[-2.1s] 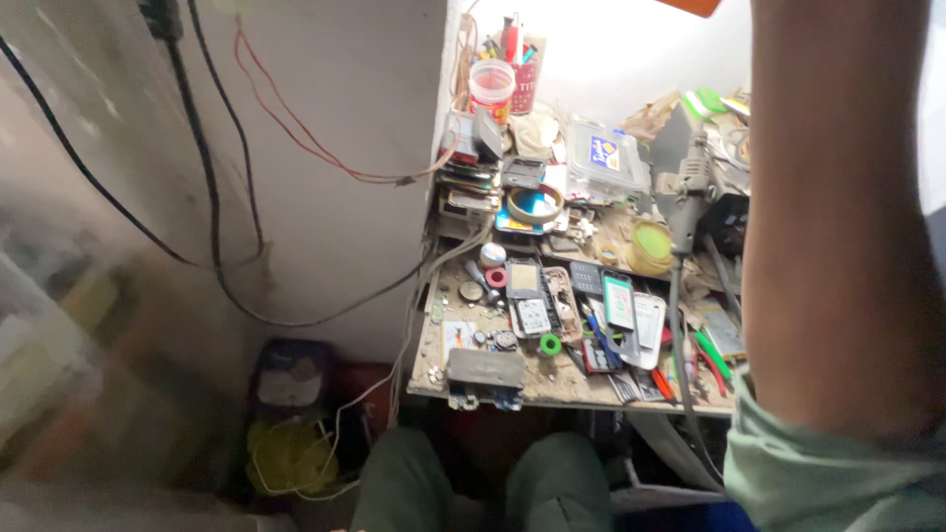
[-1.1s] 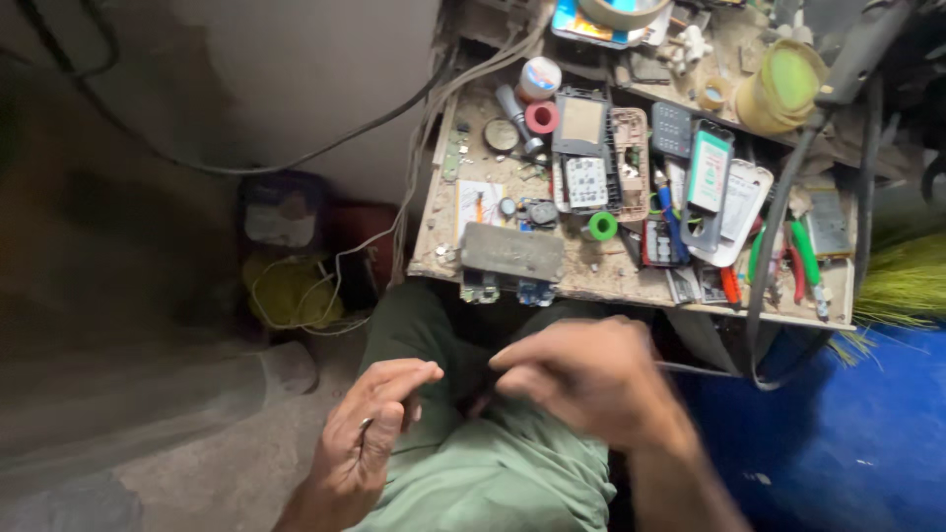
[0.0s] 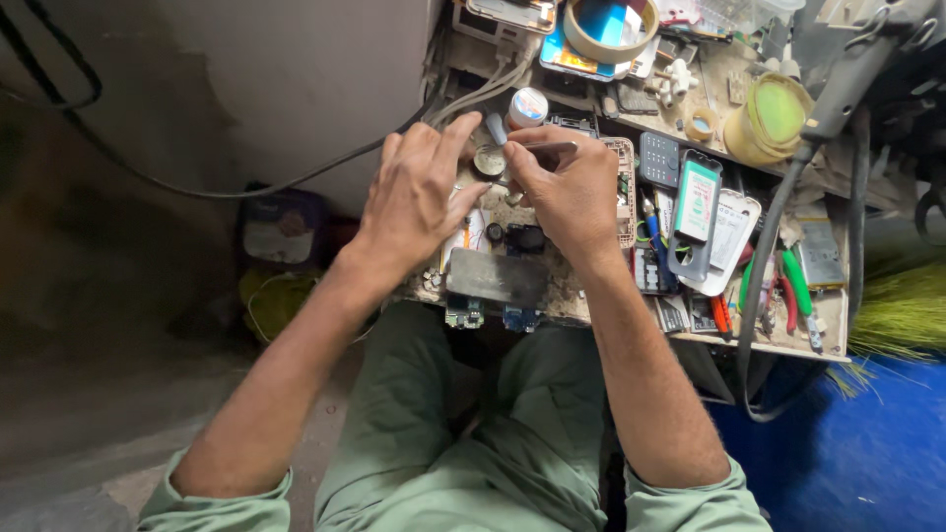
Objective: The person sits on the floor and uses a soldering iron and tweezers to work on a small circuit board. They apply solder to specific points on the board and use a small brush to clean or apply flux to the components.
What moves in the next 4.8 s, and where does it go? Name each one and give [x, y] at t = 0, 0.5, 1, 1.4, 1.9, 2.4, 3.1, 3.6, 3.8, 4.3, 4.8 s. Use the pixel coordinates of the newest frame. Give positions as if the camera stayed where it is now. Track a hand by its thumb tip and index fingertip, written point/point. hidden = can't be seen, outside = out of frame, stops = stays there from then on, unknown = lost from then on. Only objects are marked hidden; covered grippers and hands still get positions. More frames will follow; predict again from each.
metal tweezers: [541, 146] [556, 148] [555, 149] [602, 311] [535, 376] [519, 404] [490, 394] [491, 395] [493, 395] [501, 401] [499, 405]
left hand: [481, 191]/[475, 114] [479, 185]/[470, 98] [485, 180]/[468, 83] [448, 204]/[411, 127] [375, 370]/[353, 335] [375, 410]/[357, 378] [374, 414]/[357, 381] stops
right hand: [508, 146]/[505, 143] [528, 141]/[522, 140] [527, 143]/[522, 139] [577, 301]/[570, 291] [527, 376]/[523, 358] [505, 396]/[506, 378] [493, 405]/[482, 394] [492, 403]/[483, 393] [492, 404]/[483, 394] [500, 410]/[488, 397] [493, 415]/[478, 401]

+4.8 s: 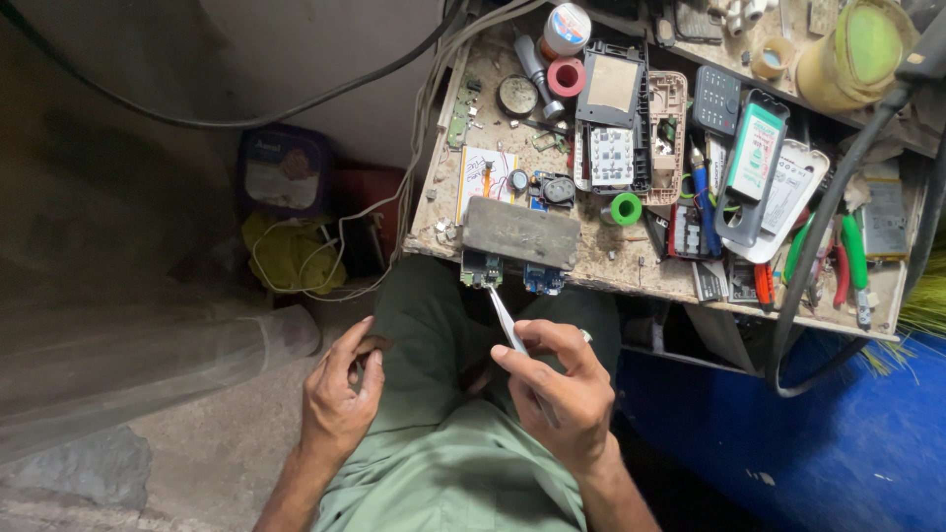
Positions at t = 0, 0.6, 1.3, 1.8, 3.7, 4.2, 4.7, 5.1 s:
metal tweezers: [522, 352] [528, 351] [808, 211] [709, 245] hidden hidden hidden hidden
blue-handled soldering iron: hidden hidden hidden hidden hidden hidden [553, 454] [716, 460]
left hand: [379, 356]/[366, 320] [378, 356]/[367, 319] [436, 291]/[447, 264] [439, 334]/[448, 310] outside [396, 34]/outside [553, 479]/[573, 460] outside/[595, 524]
right hand: [514, 361]/[500, 346] [522, 362]/[516, 354] [793, 213]/[778, 211] [708, 236]/[703, 226] [698, 276]/[699, 255] [701, 439]/[697, 394] [613, 469]/[638, 412] [680, 448]/[729, 444]

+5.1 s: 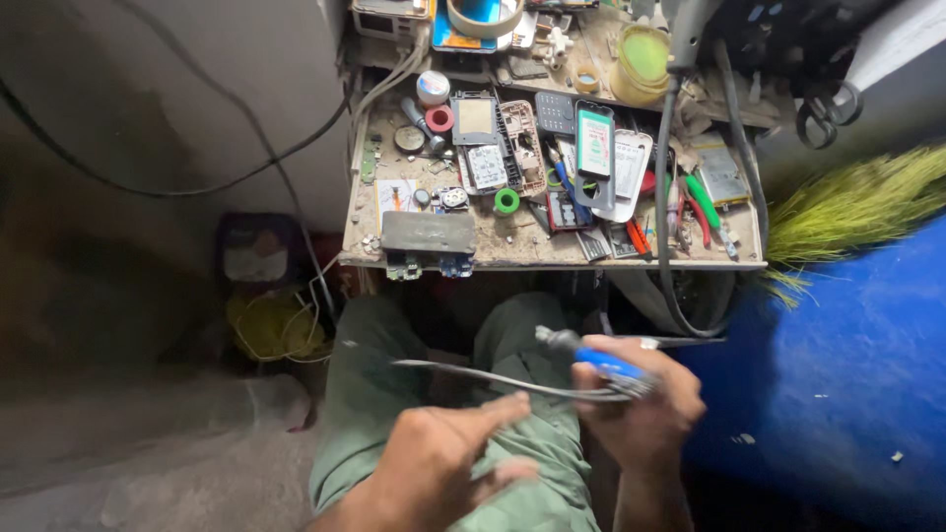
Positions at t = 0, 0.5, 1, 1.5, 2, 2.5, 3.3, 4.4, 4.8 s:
blue-handled soldering iron: [596, 359] [608, 336] [606, 336] [590, 323] [571, 319] [559, 314] [554, 314] [531, 341] [522, 340]
green solder spool: [506, 201] [506, 201] [529, 208] [521, 206] [518, 213] [517, 214] stops
small green circuit board: [404, 266] hidden hidden hidden hidden hidden hidden [420, 277] [420, 278]
left hand: [519, 475]/[512, 416] [481, 258]/[478, 224] [529, 230]/[505, 221] [513, 233]/[506, 229] [522, 239]/[496, 225] [522, 238]/[495, 224] [521, 237]/[495, 224] [396, 287]/[395, 275] [400, 296]/[396, 283]
right hand: [574, 360]/[598, 343] [608, 350]/[619, 305] [598, 323]/[605, 299] [570, 300]/[581, 284] [551, 295]/[563, 277] [538, 295]/[549, 272] [533, 293]/[544, 271] [515, 326]/[513, 314] [507, 327]/[505, 314]

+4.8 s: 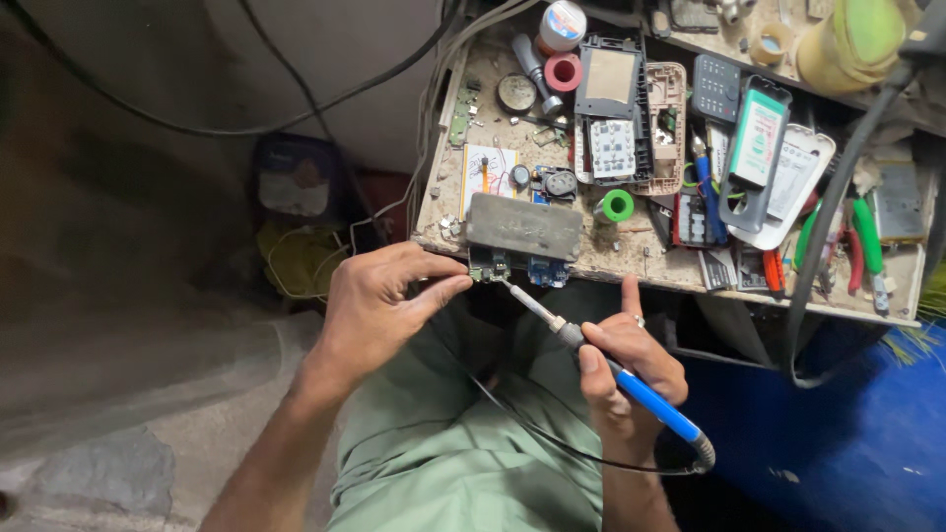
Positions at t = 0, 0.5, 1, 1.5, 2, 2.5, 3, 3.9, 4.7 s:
left hand: [463, 287]/[458, 269] [430, 298]/[423, 280] [410, 306]/[407, 292] [407, 313]/[404, 300] [405, 316]/[401, 305] [402, 318]/[398, 306] [398, 319]/[393, 309] [398, 322]/[392, 313] [456, 291]/[452, 277]

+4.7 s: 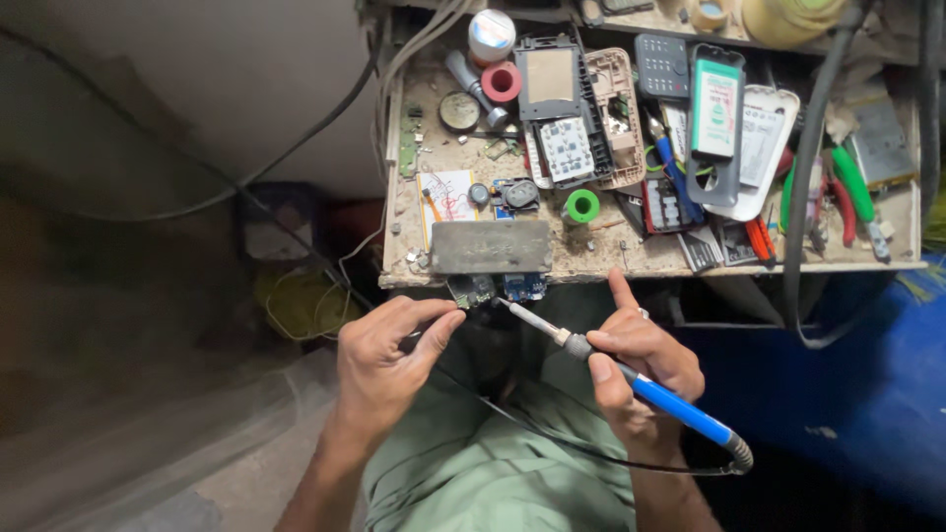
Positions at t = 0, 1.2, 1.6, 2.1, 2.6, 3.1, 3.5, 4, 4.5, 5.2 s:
blue-handled soldering iron: [621, 372] [601, 379] [606, 379] [600, 379] [606, 377] [609, 377] [607, 377] [609, 377] [598, 377] [597, 377]
left hand: [456, 319]/[449, 304] [457, 318]/[448, 305] [458, 318]/[450, 306] [457, 320]/[449, 309] [457, 323]/[448, 308] [454, 323]/[448, 309] [454, 330]/[445, 312] [440, 331]/[431, 313] [421, 340]/[416, 319] [429, 342]/[424, 316]
right hand: [598, 350]/[599, 339] [573, 354]/[574, 343] [577, 355]/[580, 345] [574, 355]/[574, 343] [578, 355]/[581, 345] [583, 356]/[584, 342] [581, 354]/[582, 343] [582, 356]/[582, 341] [568, 354]/[571, 341] [566, 355]/[569, 342]

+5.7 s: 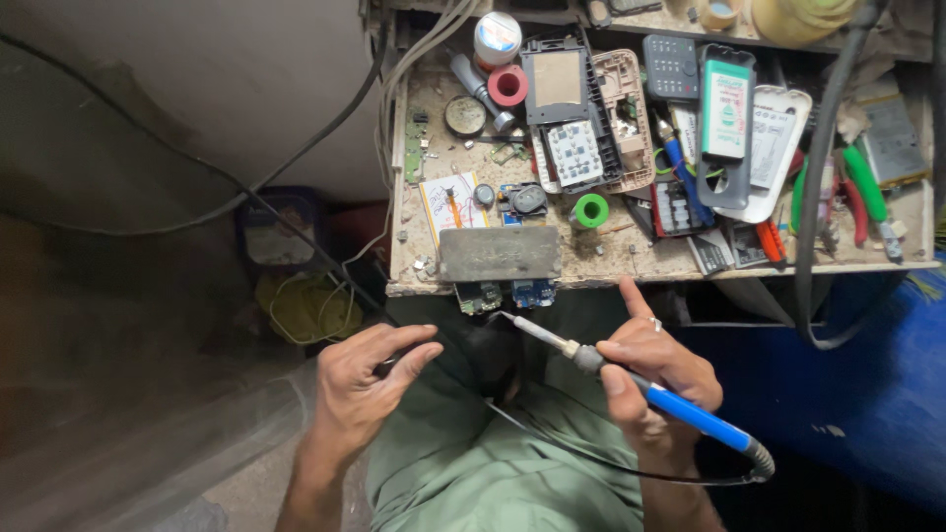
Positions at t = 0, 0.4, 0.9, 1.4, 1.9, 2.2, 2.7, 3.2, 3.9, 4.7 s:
metal tweezers: hidden [336, 398] [408, 240] [421, 86] [493, 275] [584, 350] [397, 101] [411, 87] [409, 79] [419, 85]
blue-handled soldering iron: [634, 384] [779, 358] [810, 331] [774, 294] [732, 301] [653, 339] [723, 293] stops
left hand: [432, 351]/[428, 329] [370, 361]/[409, 343] [349, 183]/[422, 159] [395, 101]/[363, 57] [552, 267]/[490, 202] [617, 362]/[580, 297] [420, 105]/[405, 79] [425, 96]/[409, 78] [419, 86]/[409, 69] [434, 91]/[431, 75]
right hand: [609, 363]/[608, 349] [776, 347]/[760, 331] [808, 322]/[785, 303] [783, 284]/[750, 265] [688, 320]/[715, 260] [587, 333]/[630, 317] [711, 302]/[723, 245] [704, 306]/[717, 257] stops

